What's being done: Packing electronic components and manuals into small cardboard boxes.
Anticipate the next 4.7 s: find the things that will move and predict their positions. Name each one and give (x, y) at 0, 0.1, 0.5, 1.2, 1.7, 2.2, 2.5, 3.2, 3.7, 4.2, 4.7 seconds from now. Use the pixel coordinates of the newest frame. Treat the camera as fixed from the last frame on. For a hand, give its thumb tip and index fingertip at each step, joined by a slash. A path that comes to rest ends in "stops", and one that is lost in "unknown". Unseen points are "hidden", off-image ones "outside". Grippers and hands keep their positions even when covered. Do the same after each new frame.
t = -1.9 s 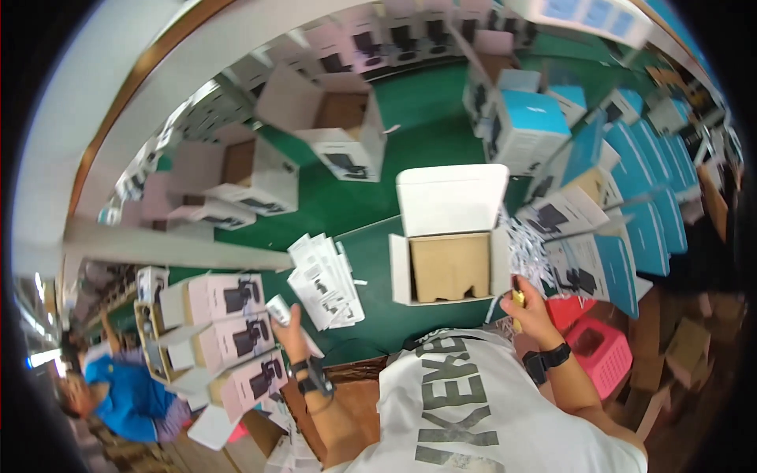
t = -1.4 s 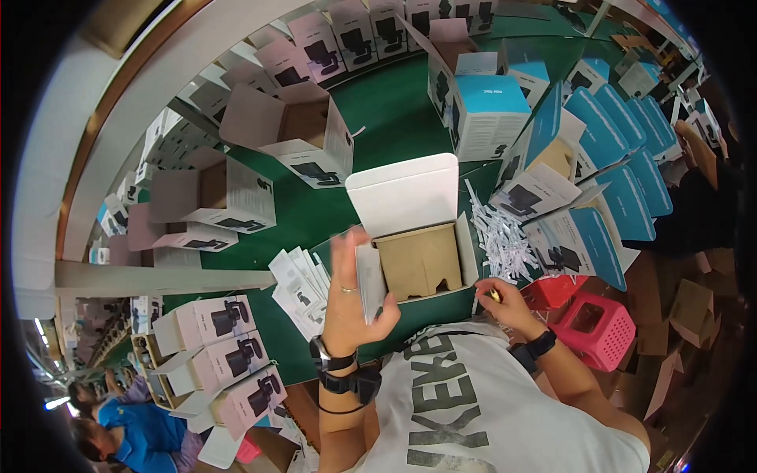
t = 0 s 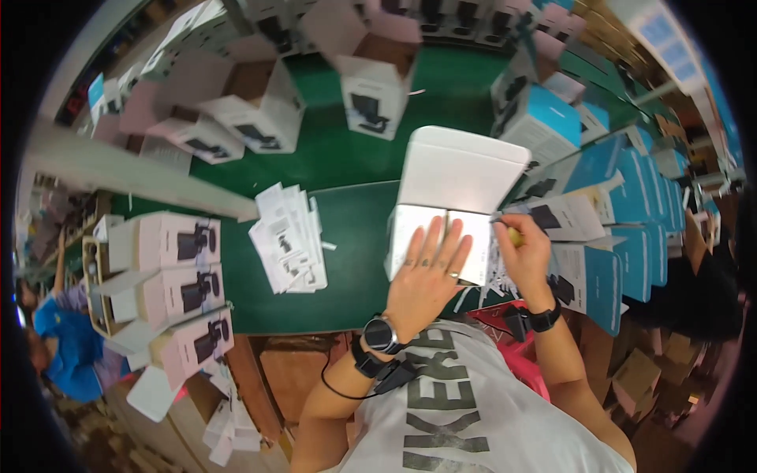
white product box with blue lid: (441, 242) (441, 240) (417, 238) (444, 237) (440, 230) (441, 233) (449, 233) (458, 248) (448, 241) (446, 237) (449, 233)
small yellow-handled knife: (512, 234) (514, 237) (508, 224) hidden hidden (524, 235) (546, 191) (502, 289) hidden hidden hidden
left hand: (459, 287)/(468, 236) (462, 283)/(470, 235) (465, 264)/(468, 231) (450, 282)/(456, 251) (443, 283)/(450, 257) (445, 279)/(460, 246) (451, 284)/(462, 245) (435, 283)/(425, 247) (420, 288)/(428, 248) (444, 280)/(451, 231) (437, 274)/(453, 216)
right hand: (501, 227)/(506, 221) (504, 231)/(508, 226) (498, 228)/(500, 222) (495, 268)/(498, 252) (414, 223)/(417, 214) (503, 242)/(508, 218) (524, 195)/(519, 174) (479, 292)/(489, 259) (472, 287)/(483, 264) (462, 283)/(467, 266) (464, 278)/(466, 265)

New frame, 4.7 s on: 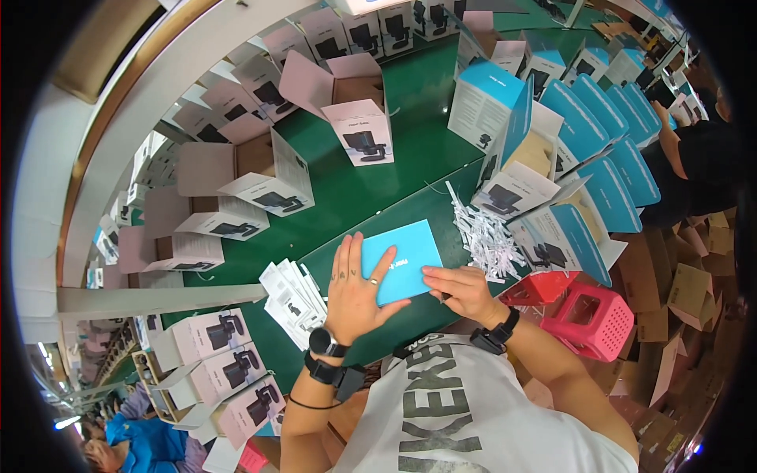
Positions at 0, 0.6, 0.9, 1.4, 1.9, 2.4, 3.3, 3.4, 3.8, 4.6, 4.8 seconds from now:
white product box with blue lid: (396, 263) (448, 127) (456, 95) (467, 107) stops
white product box with blue lid: (358, 116) (358, 116) (358, 116) (379, 127) (416, 260) (417, 283) (415, 288) (415, 288) (405, 276) (388, 255) (389, 251)
small yellow-handled knife: hidden hidden hidden hidden hidden (493, 291) (501, 307) (504, 294) (465, 272) (449, 237) (448, 222)
white folded paper manual: hidden hidden hidden hidden (257, 294) (271, 285) (378, 325) hidden hidden hidden hidden
left hand: (407, 299)/(393, 247) (456, 158)/(424, 123) (461, 120)/(448, 87) (371, 159)/(379, 152) (338, 307)/(340, 291) (289, 299)/(263, 296) (405, 329)/(333, 287) (404, 326)/(342, 287) (385, 299)/(365, 276) (429, 294)/(408, 249) (432, 293)/(410, 248)
right hand: (436, 292)/(429, 281) (498, 282)/(496, 281) (506, 300)/(499, 297) (484, 296)/(478, 291) (453, 250)/(457, 223) (474, 294)/(477, 270) (484, 307)/(479, 302) (485, 300)/(483, 288) (435, 274)/(446, 243) (436, 237)/(439, 228) (437, 222)/(439, 218)

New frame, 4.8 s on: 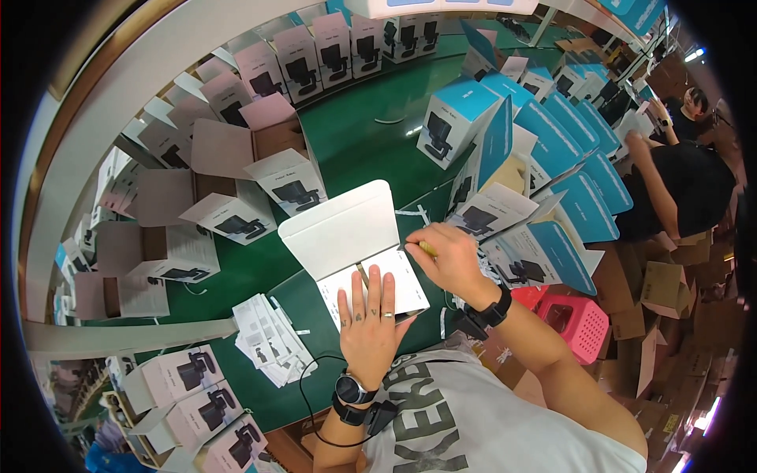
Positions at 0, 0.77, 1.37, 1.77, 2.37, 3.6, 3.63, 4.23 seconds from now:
small yellow-handled knife: (425, 247) (423, 256) (403, 246) (426, 248) (420, 274) (430, 253) (431, 251) hidden
right hand: (413, 248)/(416, 244) (410, 260)/(415, 256) (385, 253)/(399, 247) (406, 256)/(409, 250) (411, 269)/(414, 262) (406, 259)/(414, 258) (408, 260)/(416, 260) (457, 278)/(458, 263)

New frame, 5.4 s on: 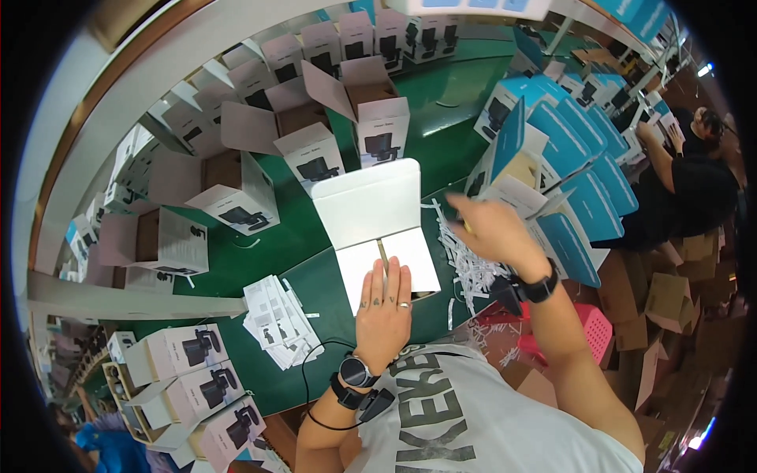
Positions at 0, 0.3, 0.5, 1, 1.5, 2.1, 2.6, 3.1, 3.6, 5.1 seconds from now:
white product box with blue lid: (386, 266) (390, 273) (393, 272) (397, 263) (395, 250) (404, 252) (289, 206) (299, 187) stops
white product box with blue lid: (378, 118) (378, 118) (378, 118) (378, 118) (378, 118) (378, 118) (422, 106) (401, 123) (368, 276) (379, 276)
small yellow-handled knife: (464, 225) (466, 273) (468, 288) hidden hidden hidden hidden hidden (368, 284) (431, 282)
left hand: (410, 308)/(407, 269) (394, 325)/(386, 288) (397, 315)/(382, 289) (381, 321)/(372, 290) (418, 298)/(410, 258) (404, 294)/(393, 240) (284, 252)/(266, 195) (275, 247)/(239, 224) (274, 333)/(254, 317) (402, 318)/(366, 271)
right hand: (453, 228)/(448, 200) (440, 291)/(436, 275) (442, 299)/(438, 278) (438, 291)/(438, 273) (428, 294)/(426, 281) (434, 286)/(428, 278) (427, 126)/(419, 105) (434, 112)/(434, 102) (346, 294)/(349, 284) (408, 294)/(411, 265)

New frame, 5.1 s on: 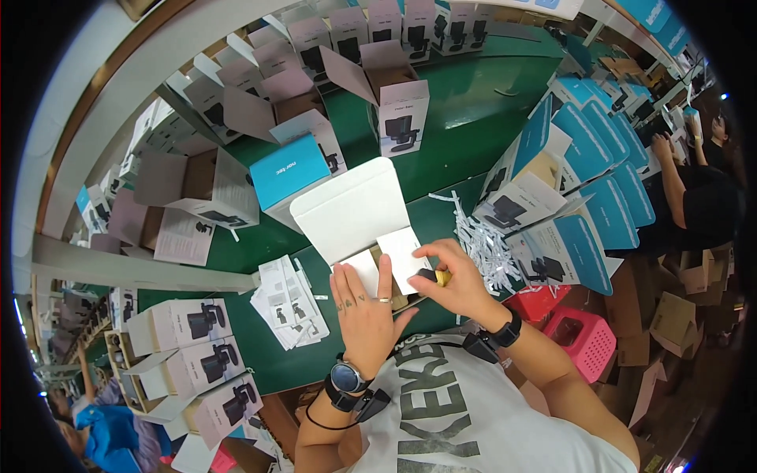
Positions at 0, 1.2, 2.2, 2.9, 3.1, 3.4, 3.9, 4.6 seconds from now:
white product box with blue lid: (381, 267) (381, 269) (365, 279) (364, 280) (368, 281) (369, 289) (377, 283) (380, 276)
small yellow-handled knife: (438, 277) (444, 245) (414, 242) (439, 259) (447, 265) (458, 273) hidden hidden
left hand: (405, 310)/(372, 259) (409, 311)/(400, 269) (409, 315)/(410, 290) (403, 312)/(405, 280) (402, 316)/(404, 283) (404, 327)/(395, 289) (373, 337)/(357, 310) (394, 323)/(389, 291)
right hand: (413, 287)/(419, 257) (422, 256)/(426, 242) (350, 272)/(349, 264) (453, 221)/(455, 207) (429, 201)/(425, 178) (425, 288)/(414, 256) (421, 301)/(424, 277) (428, 307)/(420, 294)

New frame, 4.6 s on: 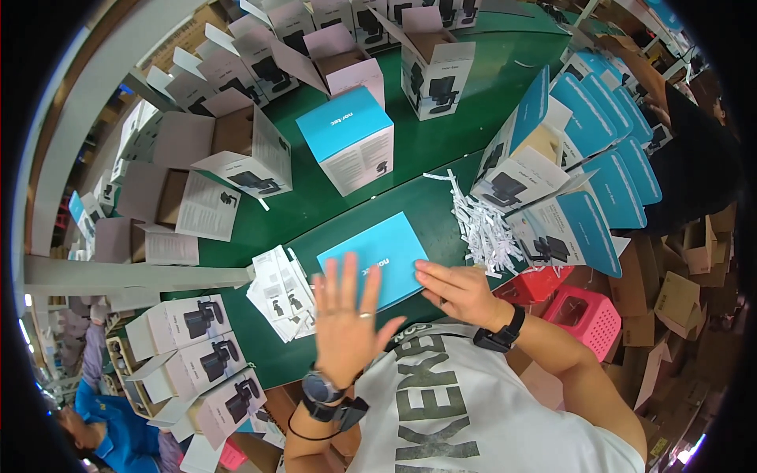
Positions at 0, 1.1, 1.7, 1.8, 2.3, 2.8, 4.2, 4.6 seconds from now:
white product box with blue lid: (348, 140) (348, 140) (367, 132) (356, 142) (299, 104) (349, 77) stops
white product box with blue lid: (374, 263) (489, 96) (505, 92) stops
white product box with blue lid: (352, 74) (352, 74) (352, 74) (352, 74) (352, 74) (397, 88) (406, 279) (406, 279)
small yellow-handled knife: hidden (485, 321) (487, 312) (491, 309) (487, 298) (478, 288) (482, 318) (480, 298)
white folded paper manual: hidden hidden hidden hidden hidden hidden (228, 322) (329, 316)
left hand: (393, 310)/(386, 277) (489, 117)/(468, 84) (370, 150)/(353, 96) (364, 157)/(341, 104) (325, 98)/(281, 84) (393, 71)/(389, 56) (227, 343)/(211, 299) (370, 308)/(297, 278)
right hand: (428, 291)/(419, 278) (483, 293)/(474, 293) (480, 293)/(471, 299) (481, 291)/(473, 297) (474, 287)/(466, 292) (464, 290)/(464, 290) (475, 307)/(466, 305) (473, 283)/(465, 282)

